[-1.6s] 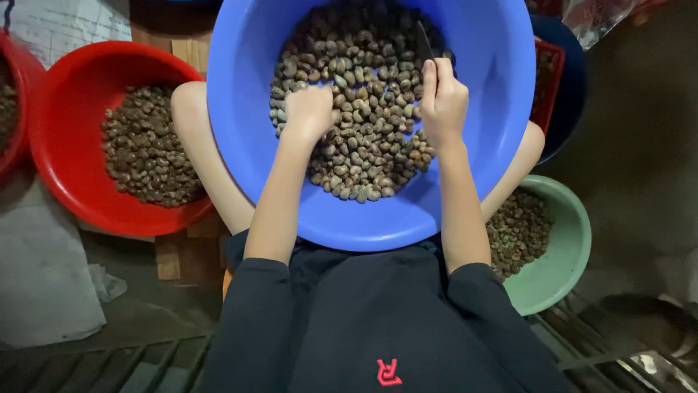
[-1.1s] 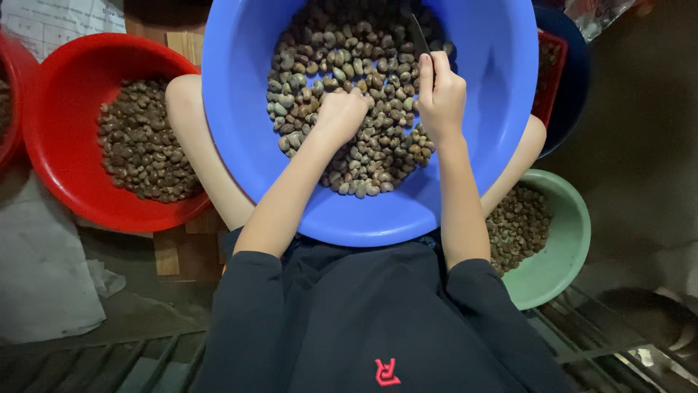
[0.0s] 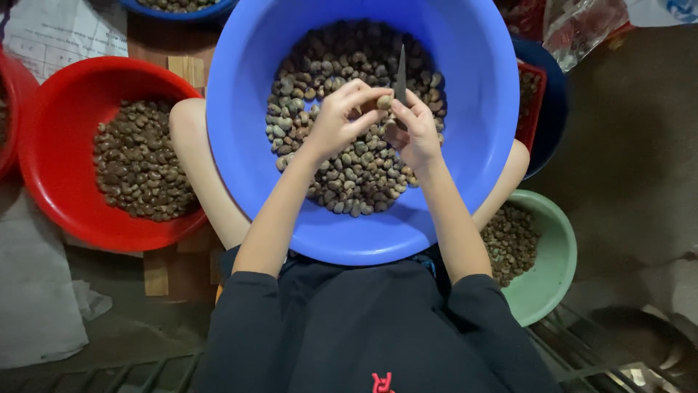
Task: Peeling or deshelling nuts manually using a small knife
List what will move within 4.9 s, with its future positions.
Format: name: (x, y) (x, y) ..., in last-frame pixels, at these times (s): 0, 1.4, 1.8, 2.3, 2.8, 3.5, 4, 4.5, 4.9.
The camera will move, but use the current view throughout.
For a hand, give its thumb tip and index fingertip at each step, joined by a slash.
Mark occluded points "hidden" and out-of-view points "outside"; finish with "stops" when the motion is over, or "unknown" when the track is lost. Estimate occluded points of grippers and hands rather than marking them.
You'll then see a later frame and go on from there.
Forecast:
small dark knife: (400, 81) (397, 86) (380, 92) (383, 85) (380, 92) (468, 95) (498, 62) (389, 63) (388, 74)
cashew nut: (384, 102) (375, 102) (359, 82) (372, 104) (367, 95) hidden hidden hidden hidden
cashew nut: hidden hidden hidden hidden hidden hidden hidden (366, 85) (355, 71)
left hand: (386, 110)/(389, 94) (375, 118)/(377, 103) (359, 93)/(360, 78) (371, 114)/(373, 101) (366, 105)/(368, 96) (351, 116)/(343, 92) (341, 131)/(340, 127) (361, 94)/(364, 81) (353, 85)/(352, 67)
right hand: (396, 98)/(390, 91) (383, 99)/(381, 104) (384, 100)/(383, 103) (378, 100)/(373, 101) (383, 99)/(386, 110) (451, 91)/(453, 83) (481, 52)/(485, 54) (383, 82)/(381, 85) (394, 93)/(393, 85)

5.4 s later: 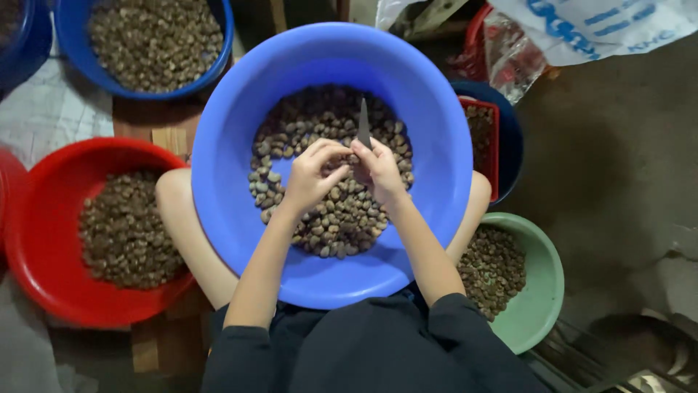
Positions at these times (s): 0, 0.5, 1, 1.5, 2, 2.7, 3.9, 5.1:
small dark knife: (363, 129) (350, 136) (340, 136) (357, 130) (337, 143) (346, 138) (332, 150) (424, 126)
cashew nut: (351, 156) (333, 145) (329, 149) (340, 152) (320, 140) (332, 158) (321, 150) hidden
left hand: (349, 168)/(351, 154) (330, 152)/(328, 144) (332, 158)/(328, 146) (336, 164)/(330, 156) (318, 148)/(325, 148) (338, 165)/(333, 151) (322, 159)/(323, 156) (316, 182)/(311, 180)
right hand: (355, 143)/(351, 149) (347, 146)/(345, 139) (343, 148)/(339, 155) (346, 148)/(344, 148) (338, 152)/(342, 155) (341, 151)/(337, 157) (338, 158)/(342, 153) (405, 118)/(416, 119)

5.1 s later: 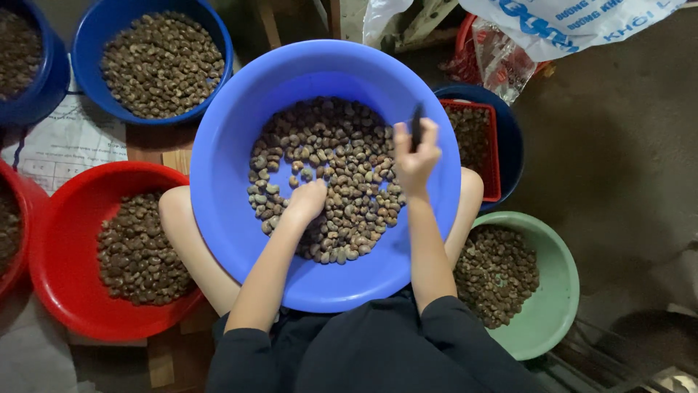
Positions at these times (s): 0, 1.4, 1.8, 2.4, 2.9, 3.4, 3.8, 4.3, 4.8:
small dark knife: (417, 128) (346, 141) (354, 140) (339, 144) (340, 149) (358, 134) (341, 148) (359, 137) (491, 124)
cashew nut: hidden (337, 162) (339, 152) (326, 145) (323, 144) (341, 162) (327, 149) (342, 151) hidden
left hand: (321, 191)/(317, 189) (340, 172)/(338, 160) (333, 160)/(342, 159) (322, 154)/(327, 150) (322, 154)/(325, 149) (343, 170)/(337, 155) (329, 157)/(329, 147) (335, 162)/(340, 155) (358, 257)/(367, 238)
right hand: (396, 121)/(407, 121) (339, 154)/(339, 164) (339, 151)/(337, 145) (340, 157)/(341, 151) (346, 155)/(349, 159) (352, 151)/(348, 154) (339, 153)/(338, 158) (340, 154)/(343, 143) (478, 111)/(494, 111)

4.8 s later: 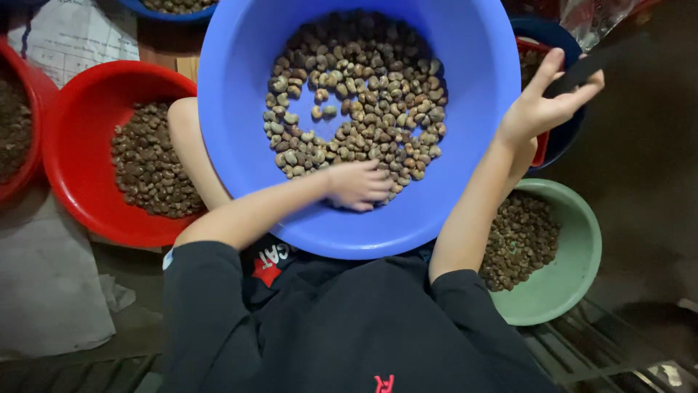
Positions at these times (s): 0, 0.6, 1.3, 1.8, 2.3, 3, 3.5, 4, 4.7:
small dark knife: (576, 74) (540, 64) (469, 60) (431, 68) (419, 69) (393, 82) (424, 68) (393, 87) (418, 73)
cashew nut: hidden hidden hidden hidden (386, 88) (370, 64) (395, 96) (377, 76) (396, 102)
left hand: (373, 209)/(386, 190) (329, 66)/(323, 63) (400, 158)/(396, 153) (400, 134)/(388, 126) (391, 100)/(391, 82) (372, 73)/(373, 57) (395, 111)/(392, 109) (375, 88)/(380, 88) (390, 113)/(391, 99)
right hand: (564, 54)/(585, 57) (521, 59)/(531, 57) (458, 68)/(472, 61) (414, 78)/(423, 75) (404, 82)/(406, 83) (398, 93)/(398, 84) (407, 88)/(406, 82) (395, 99)/(396, 99) (412, 84)/(407, 99)

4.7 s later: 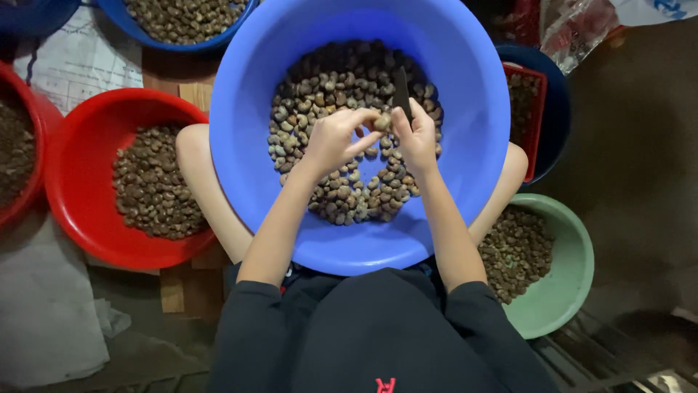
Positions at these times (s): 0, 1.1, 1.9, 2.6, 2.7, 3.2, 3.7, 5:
small dark knife: (401, 96) (396, 100) (435, 83) (467, 70) (461, 74) (458, 71) (394, 89) (385, 97)
left hand: (377, 133)/(377, 120) (375, 131)/(378, 119) (388, 211)/(390, 182) (345, 99)/(338, 98) (342, 115)/(338, 115) (424, 189)/(424, 184) (356, 96)/(366, 92) (356, 110)/(360, 104)
right hand: (396, 106)/(392, 119) (376, 121)/(381, 113) (508, 58)/(503, 44) (457, 75)/(454, 75) (449, 77)/(449, 74) (446, 78)/(445, 81) (401, 106)/(403, 96) (398, 107)/(398, 105)

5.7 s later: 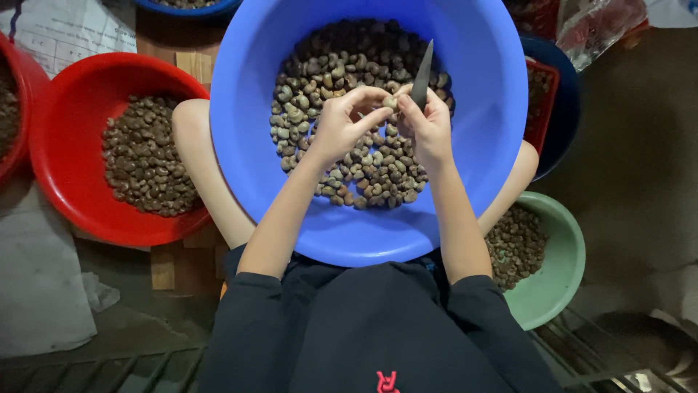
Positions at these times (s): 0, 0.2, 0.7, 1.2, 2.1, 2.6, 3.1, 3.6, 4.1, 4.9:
small dark knife: (421, 79) (410, 76) (385, 93) (404, 84) (407, 80) (596, 97) (488, 49) (413, 69) (382, 85) (415, 70)
cashew nut: (389, 103) (383, 90) (365, 81) (382, 103) (399, 111) hidden hidden hidden hidden hidden
cashew nut: hidden hidden hidden hidden hidden hidden hidden (379, 89) (359, 76) (385, 91)
left hand: (388, 112)/(388, 98) (381, 99)/(380, 87) (363, 91)/(360, 79) (383, 114)/(384, 101) (394, 121)/(398, 107) (327, 107)/(328, 105) (365, 100)/(366, 86) (378, 101)/(377, 78) (360, 88)/(354, 69) (381, 108)/(376, 87)
right hand: (402, 95)/(397, 94) (413, 92)/(403, 94) (392, 111)/(391, 109) (388, 106)/(389, 102) (415, 97)/(417, 86) (580, 86)/(623, 84) (466, 55)/(470, 52) (392, 89)/(392, 86) (392, 90)/(399, 95) (400, 94)/(391, 87)

